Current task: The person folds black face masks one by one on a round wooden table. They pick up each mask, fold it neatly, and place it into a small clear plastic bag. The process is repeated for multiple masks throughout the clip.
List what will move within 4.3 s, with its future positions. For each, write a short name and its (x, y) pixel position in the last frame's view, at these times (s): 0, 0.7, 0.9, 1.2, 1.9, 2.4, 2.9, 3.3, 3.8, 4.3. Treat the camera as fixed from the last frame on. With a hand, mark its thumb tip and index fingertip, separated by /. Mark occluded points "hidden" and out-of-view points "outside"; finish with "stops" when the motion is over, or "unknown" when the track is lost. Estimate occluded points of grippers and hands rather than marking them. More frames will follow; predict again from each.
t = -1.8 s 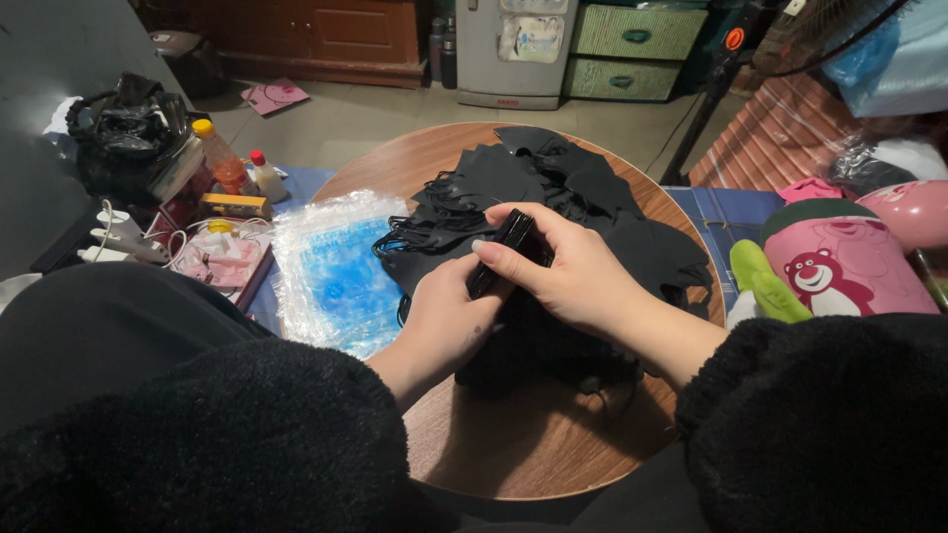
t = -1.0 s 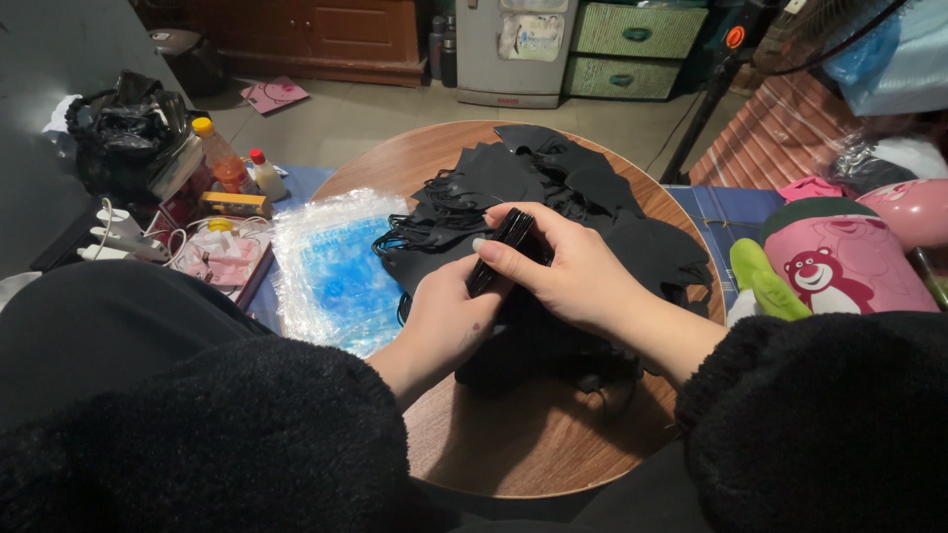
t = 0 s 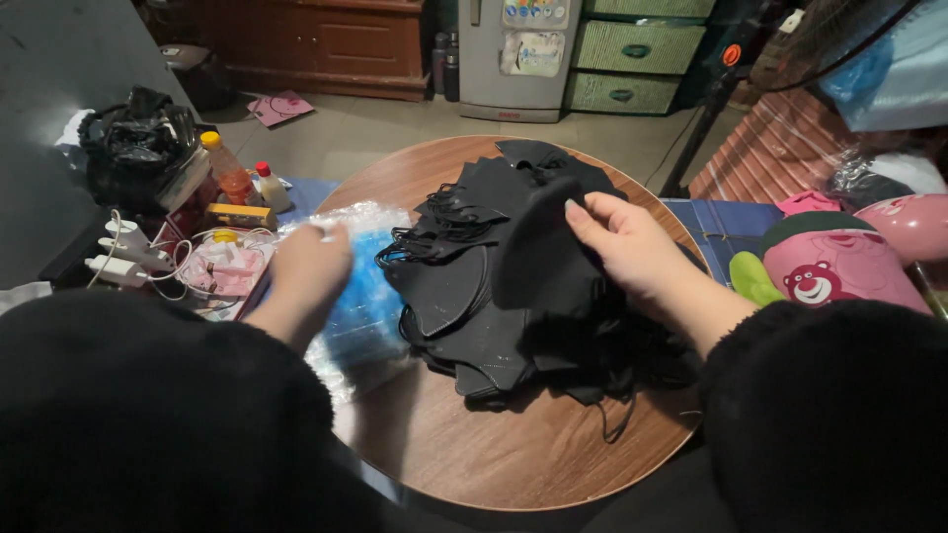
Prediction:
stack of black face masks: (542, 259) (535, 274) (535, 275) (533, 280) (533, 285) (527, 279) (530, 298) (542, 321) (545, 331) (554, 305)
small clear plastic bag: (355, 296) (352, 290) (353, 289) (350, 291) (349, 285) (351, 183) (477, 252) (486, 295) (481, 270) (473, 232)
left hand: (351, 231)/(338, 254) (329, 271)/(285, 278) (316, 272)/(299, 280) (294, 278)/(291, 283) (301, 242)/(287, 256) (316, 177)/(321, 191) (443, 246)/(444, 253) (456, 257)/(432, 222) (430, 244)/(446, 259) (399, 197)/(418, 187)
right hand: (567, 209)/(559, 223) (554, 222)/(548, 238) (554, 226)/(548, 242) (554, 232)/(547, 246) (556, 237)/(549, 249) (547, 220)/(525, 230) (544, 241)/(538, 258) (541, 268)/(541, 283) (547, 277)/(548, 288) (548, 252)/(551, 250)

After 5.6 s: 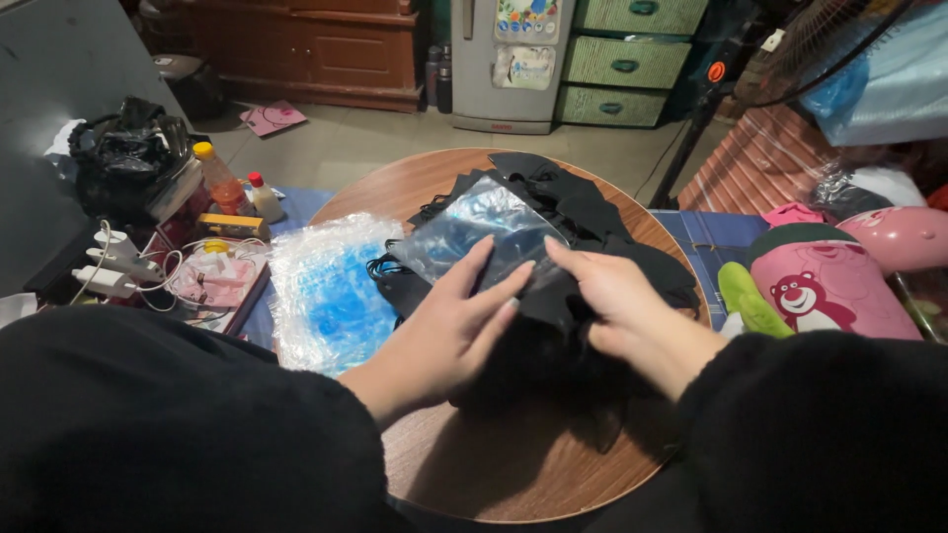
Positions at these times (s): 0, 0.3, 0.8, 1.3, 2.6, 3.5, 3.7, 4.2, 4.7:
stack of black face masks: (545, 311) (546, 314) (556, 323) (571, 315) (507, 272) (494, 266) (544, 257) hidden hidden
small clear plastic bag: (477, 244) (473, 259) (488, 280) (560, 289) (507, 257) (487, 261) (535, 250) hidden hidden
left hand: (508, 311)/(532, 265) (511, 309)/(525, 260) (554, 337)/(574, 293) (542, 316)/(554, 273) (494, 275)/(493, 279) (466, 258)/(465, 283) (472, 260)/(492, 292) (426, 274)/(468, 307) (427, 277)/(469, 311)
right hand: (554, 245)/(551, 255) (537, 246)/(531, 259) (530, 275)/(523, 285) (549, 273)/(554, 267) (539, 240)/(541, 257) (550, 250)/(541, 258) (602, 228)/(604, 232) (923, 211)/(912, 117) unknown

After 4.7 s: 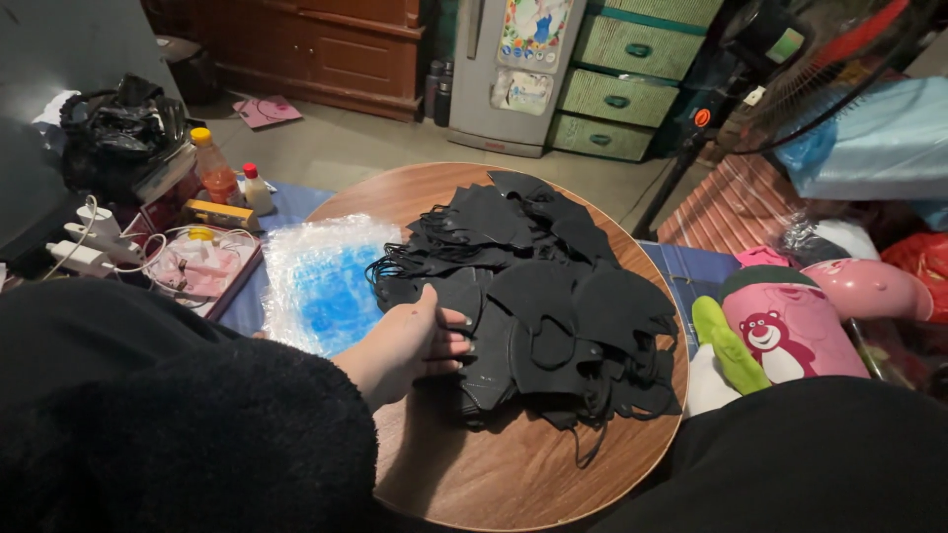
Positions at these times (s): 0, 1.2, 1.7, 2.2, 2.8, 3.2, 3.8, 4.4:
black face mask: (533, 303) (533, 303) (533, 303) (533, 303) (534, 307) (578, 270) (495, 344) (485, 323)
left hand: (425, 284)/(462, 321) (426, 285)/(459, 324) (423, 286)/(458, 326) (431, 295)/(455, 322) (436, 302)/(458, 320) (442, 296)/(464, 321) (510, 305)/(512, 329) (476, 286)/(488, 308)

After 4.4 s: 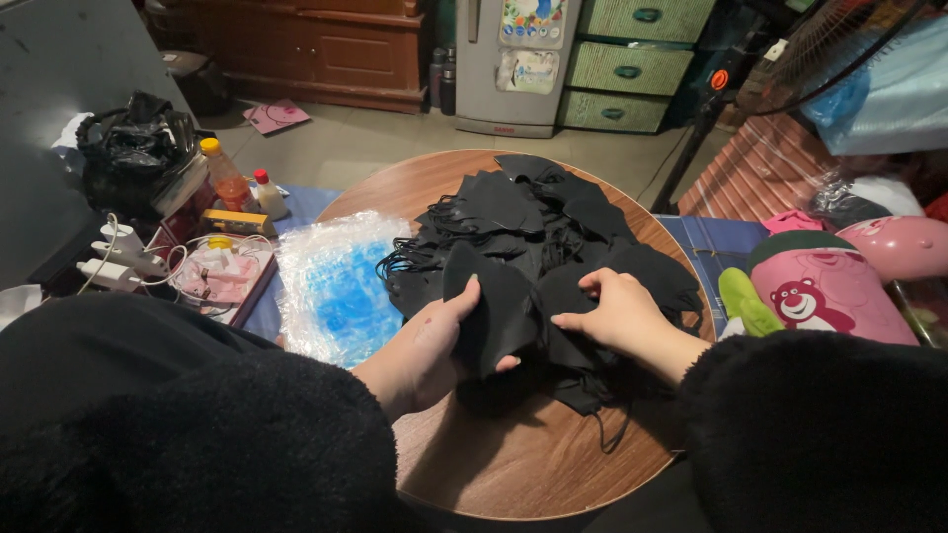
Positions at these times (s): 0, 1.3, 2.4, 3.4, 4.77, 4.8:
black face mask: (492, 308) (470, 286) (501, 321) (485, 308) (494, 321) (494, 321)
black face mask: (572, 303) (523, 297) (519, 322) hidden hidden hidden
black face mask: (655, 275) (655, 275) (655, 275) (627, 285) (509, 316) (509, 316)
left hand: (480, 271)/(496, 293) (486, 259)/(504, 294) (521, 304)/(529, 330) (476, 280)/(489, 305) (520, 286)/(527, 312) (521, 286)/(528, 312)
right hand: (560, 321)/(584, 287) (541, 261)/(544, 241) (525, 288)/(520, 267) (618, 298)/(654, 267) (519, 282)/(516, 256) (519, 282)/(516, 256)

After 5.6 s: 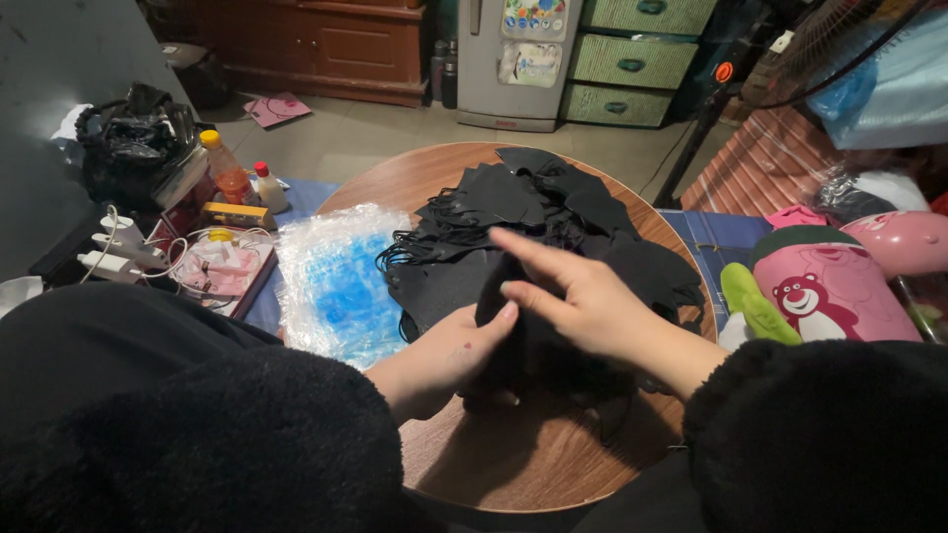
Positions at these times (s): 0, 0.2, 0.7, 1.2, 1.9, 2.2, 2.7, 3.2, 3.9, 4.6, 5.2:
black face mask: (507, 314) (510, 330) (499, 303) (498, 302) (493, 304) (493, 304) (495, 306) (485, 302) (478, 292) (504, 303) (507, 303)
black face mask: (652, 272) (652, 272) (652, 272) (632, 272) (627, 274) (626, 272) (629, 255) (621, 224) (523, 292) (524, 301) (519, 306)
left hand: (518, 301)/(523, 338) (516, 311)/(522, 345) (483, 255)/(476, 307) (473, 258)/(482, 304) (475, 260)/(487, 312) (473, 261)/(485, 313) (475, 264)/(485, 312) (466, 247)/(482, 296) (483, 247)/(527, 296) (508, 262)/(535, 305) (520, 293)/(521, 330)
right hand: (509, 295)/(497, 240) (501, 311)/(483, 274) (536, 317)/(535, 267) (621, 296)/(666, 265) (620, 293)/(657, 262) (624, 288)/(668, 257) (652, 235)/(669, 229) (674, 177)/(679, 182) (537, 258)/(540, 234) (525, 268)/(520, 251) (522, 274)/(517, 255)

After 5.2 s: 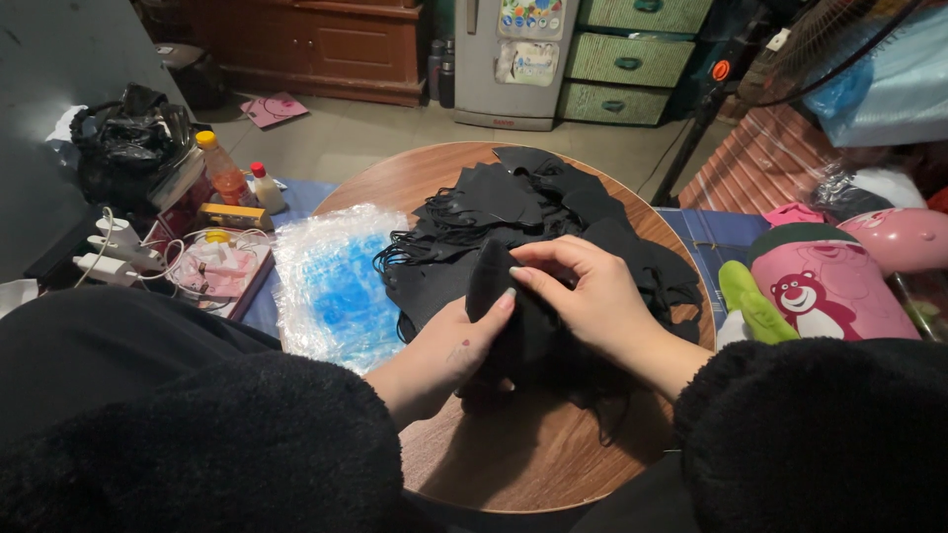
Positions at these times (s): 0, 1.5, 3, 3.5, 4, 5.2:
black face mask: (504, 303) (475, 289) (482, 292) (496, 305) (501, 306) (505, 312)
black face mask: hidden (565, 300) (519, 292) (507, 305) hidden hidden
left hand: (516, 293)/(518, 331) (449, 249)/(468, 287) (514, 266)/(520, 300) (526, 285)/(524, 317) (518, 305)/(513, 332) (492, 256)/(493, 317)
right hand: (518, 274)/(513, 256) (557, 310)/(583, 268) (526, 274)/(528, 245) (522, 278)/(515, 260) (496, 290)/(488, 227) (527, 300)/(526, 267)

